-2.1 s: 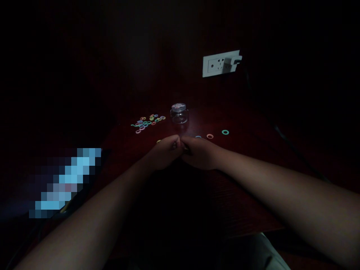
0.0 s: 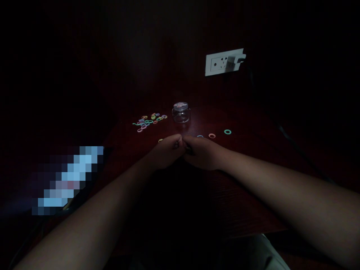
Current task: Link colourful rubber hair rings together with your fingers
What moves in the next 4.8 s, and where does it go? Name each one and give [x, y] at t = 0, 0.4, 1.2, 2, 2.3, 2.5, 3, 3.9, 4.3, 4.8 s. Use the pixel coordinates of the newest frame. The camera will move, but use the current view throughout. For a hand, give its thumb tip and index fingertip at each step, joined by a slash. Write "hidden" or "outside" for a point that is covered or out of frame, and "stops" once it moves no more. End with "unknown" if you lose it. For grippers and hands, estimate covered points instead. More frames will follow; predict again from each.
right hand: [187, 155]/[181, 150] [187, 156]/[181, 150] [187, 156]/[181, 150] [187, 156]/[181, 149] [187, 156]/[181, 150] [187, 156]/[181, 149] [187, 156]/[181, 149] [189, 152]/[184, 149] [188, 151]/[187, 149] [186, 146]/[187, 147]

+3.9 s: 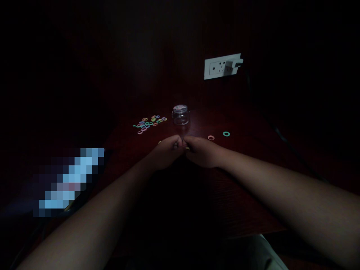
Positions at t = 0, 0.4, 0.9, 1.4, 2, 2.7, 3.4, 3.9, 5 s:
right hand: [189, 154]/[184, 151] [187, 153]/[186, 151] [185, 147]/[187, 149] [185, 145]/[188, 148] [185, 146]/[188, 149] [185, 149]/[191, 151] stops

